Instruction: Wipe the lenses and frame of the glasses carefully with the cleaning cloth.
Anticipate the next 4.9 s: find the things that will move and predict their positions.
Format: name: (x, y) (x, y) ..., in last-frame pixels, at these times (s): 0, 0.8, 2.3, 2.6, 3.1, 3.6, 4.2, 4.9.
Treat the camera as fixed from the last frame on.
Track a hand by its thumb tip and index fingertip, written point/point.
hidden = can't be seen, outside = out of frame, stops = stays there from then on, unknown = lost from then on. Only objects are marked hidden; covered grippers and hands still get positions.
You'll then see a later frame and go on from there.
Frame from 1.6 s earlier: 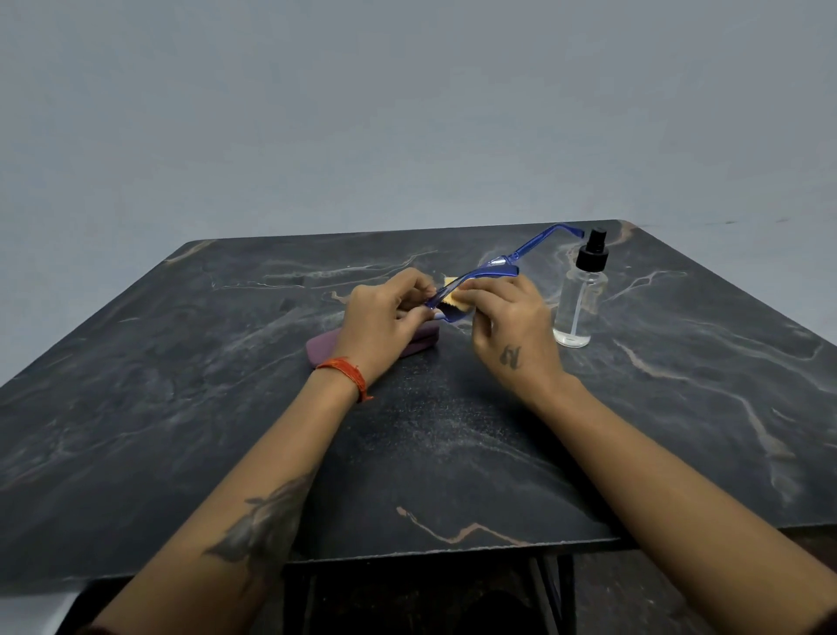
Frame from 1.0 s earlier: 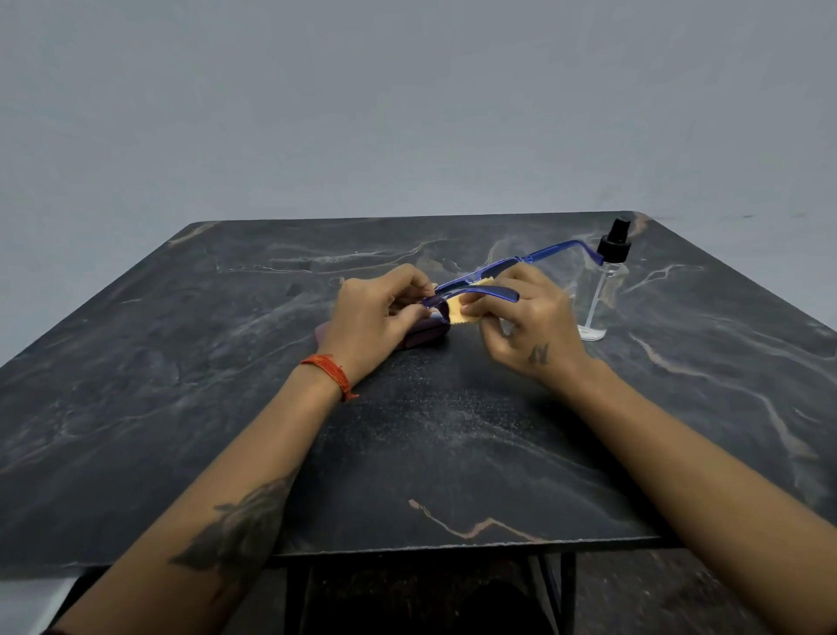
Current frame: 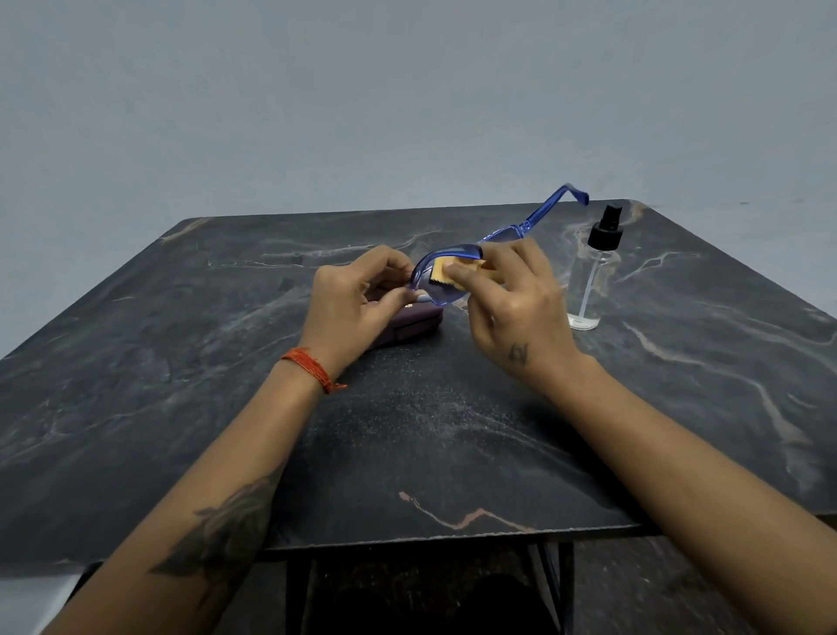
right hand: (482, 274)/(456, 261) (471, 278)/(444, 264) (474, 271)/(451, 258) (458, 289)/(426, 274) (480, 275)/(454, 265) (459, 288)/(437, 291) (467, 283)/(440, 259) (474, 282)/(447, 261)

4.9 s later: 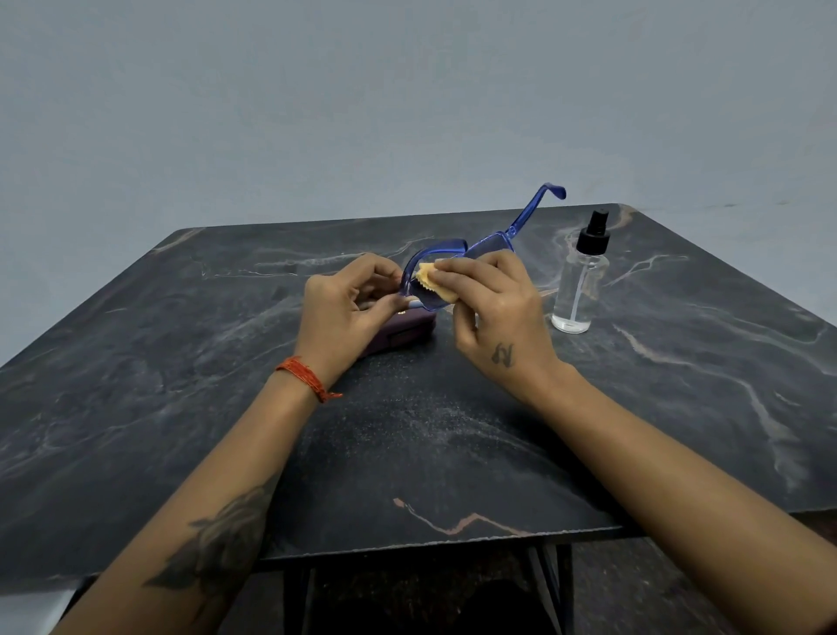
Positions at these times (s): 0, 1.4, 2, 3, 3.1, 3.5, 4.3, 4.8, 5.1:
blue sunglasses: (464, 253) (458, 263) (458, 256) (472, 222) (472, 227) (464, 243) (461, 245) (471, 224) (458, 241)
yellow cleaning cloth: (430, 279) (433, 296) (425, 285) (429, 239) (421, 243) (417, 268) (404, 272) (419, 232) (394, 266)
left hand: (408, 297)/(399, 278) (402, 295)/(399, 272) (404, 294)/(397, 274) (401, 268)/(416, 264) (402, 273)/(421, 266) (397, 276)/(415, 274) (394, 281)/(415, 268) (401, 274)/(414, 273) (388, 286)/(408, 271)
right hand: (465, 288)/(438, 268) (467, 288)/(434, 292) (452, 303)/(415, 278) (464, 254)/(441, 232) (456, 261)/(432, 240) (452, 269)/(430, 264) (438, 280)/(413, 269) (463, 259)/(429, 233) (433, 282)/(403, 266)

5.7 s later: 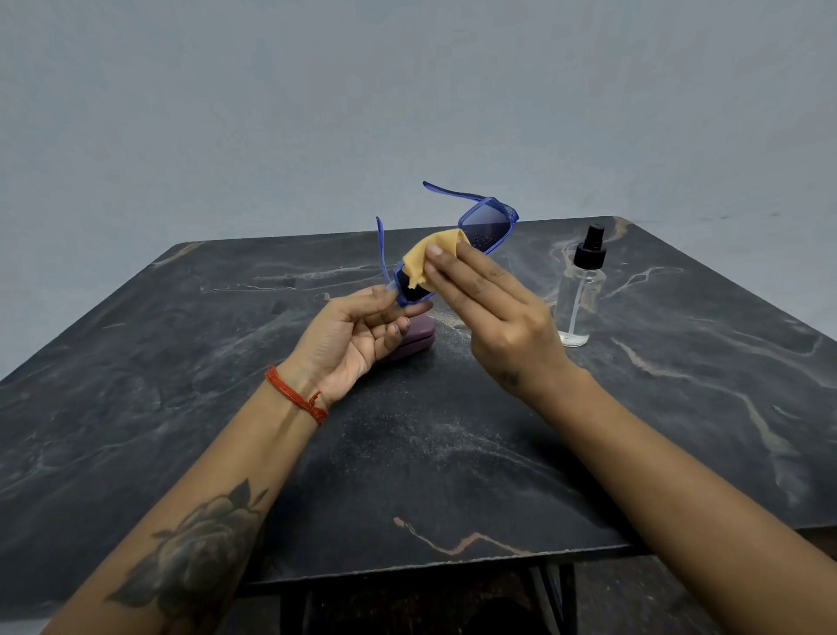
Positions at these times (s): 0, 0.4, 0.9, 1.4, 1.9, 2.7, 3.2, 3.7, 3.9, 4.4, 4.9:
blue sunglasses: (472, 240) (453, 253) (467, 247) (459, 259) (472, 238) (495, 248) (484, 253) (481, 257) (471, 271) (457, 253) (446, 278)
yellow cleaning cloth: (428, 253) (393, 281) (429, 272) (395, 285) (429, 261) (412, 276) (439, 262) (417, 270) (404, 285) (446, 279) (537, 229)
left hand: (398, 292)/(414, 288) (385, 298)/(403, 287) (399, 295)/(412, 290) (389, 303)/(408, 288) (401, 290)/(412, 291) (415, 301)/(425, 291) (405, 296)/(413, 292) (411, 296)/(418, 296) (397, 307)/(415, 295) (394, 293)/(402, 285) (377, 293)/(396, 278)
right hand: (470, 275)/(438, 253) (434, 300)/(403, 282) (465, 280)/(439, 271) (432, 300)/(405, 284) (470, 268)/(444, 251) (442, 272)/(424, 254) (471, 271)/(460, 255) (449, 276)/(421, 260) (425, 298)/(402, 287) (481, 286)/(454, 279) (533, 231)/(535, 221)

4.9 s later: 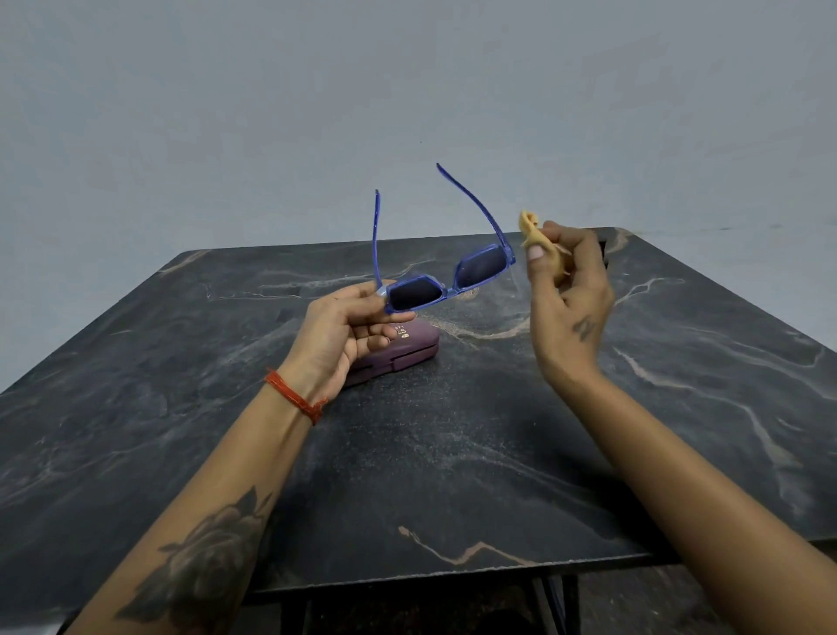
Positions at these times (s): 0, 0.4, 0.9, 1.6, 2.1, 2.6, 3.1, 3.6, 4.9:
blue sunglasses: (450, 288) (436, 288) (436, 289) (421, 296) (406, 293) (408, 294) (412, 298) stops
yellow cleaning cloth: (540, 241) (496, 267) (505, 266) (491, 268) (493, 268) (449, 279) (437, 296) (437, 294) (441, 309)
left hand: (382, 302)/(401, 288) (372, 301)/(392, 280) (362, 262)/(388, 281) (420, 304)/(417, 282) (411, 296)/(412, 282) (413, 297)/(412, 281) (419, 304)/(424, 289) (423, 302)/(434, 291) (419, 304)/(424, 289)
right hand: (536, 243)/(538, 234) (509, 244)/(500, 248) (497, 265)/(495, 246) (479, 270)/(481, 239) (485, 265)/(487, 248) (462, 284)/(458, 263) (451, 301)/(433, 284) (454, 295)/(441, 289) (454, 304)/(448, 302)

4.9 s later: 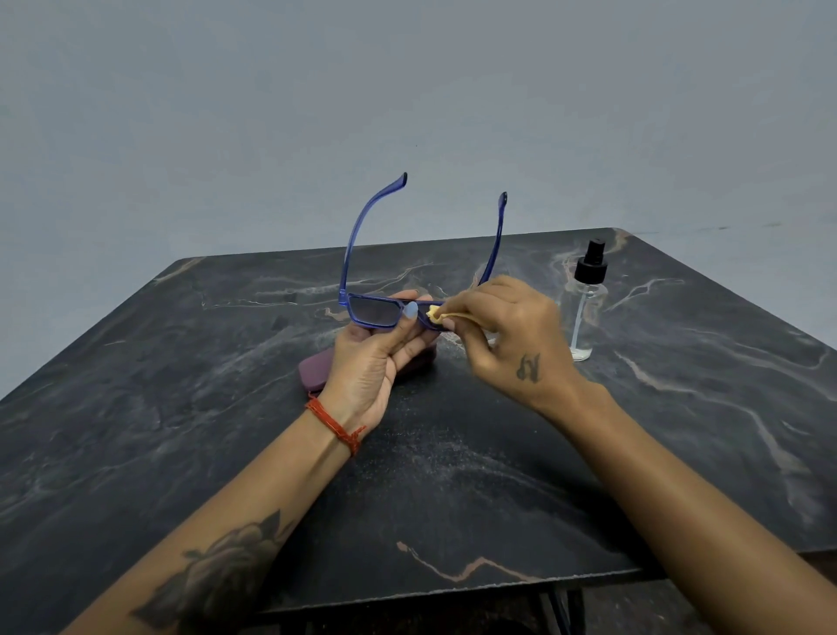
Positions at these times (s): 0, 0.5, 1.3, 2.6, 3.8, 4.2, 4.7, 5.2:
yellow cleaning cloth: (438, 316) (475, 266) (444, 306) (446, 315) (440, 313) (460, 285) (451, 306) (440, 313)
right hand: (451, 310)/(444, 308) (486, 270)/(481, 259) (470, 309)/(455, 305) (463, 318)/(451, 313) (444, 319)/(431, 308) (471, 284)/(457, 249) (454, 287)/(446, 286) (465, 311)/(447, 306)

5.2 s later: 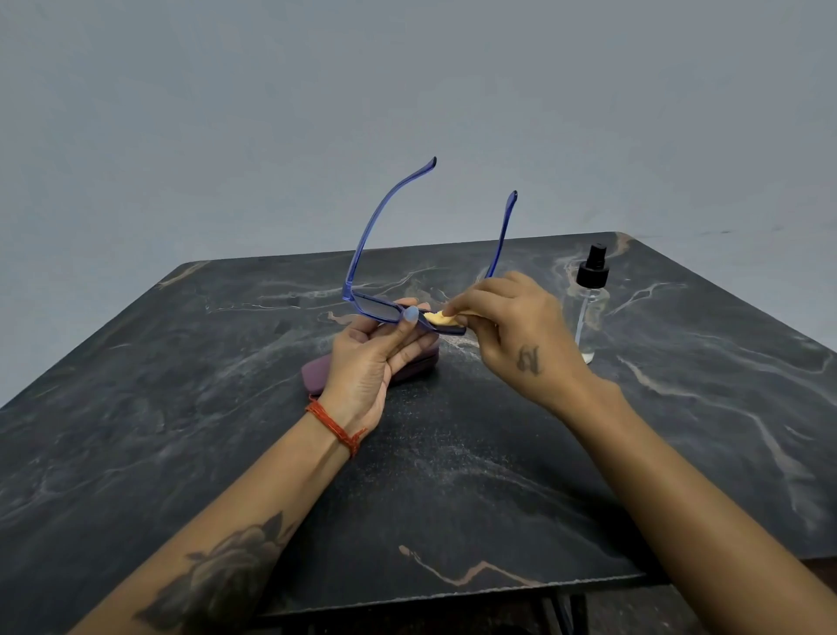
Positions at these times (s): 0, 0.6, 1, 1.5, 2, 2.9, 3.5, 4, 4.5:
right hand: (467, 316)/(449, 310) (466, 321)/(438, 316) (473, 327)/(448, 317) (446, 330)/(435, 314) (448, 333)/(436, 312) (447, 332)/(443, 312) (448, 332)/(447, 316) (450, 338)/(428, 307) (447, 335)/(445, 316)

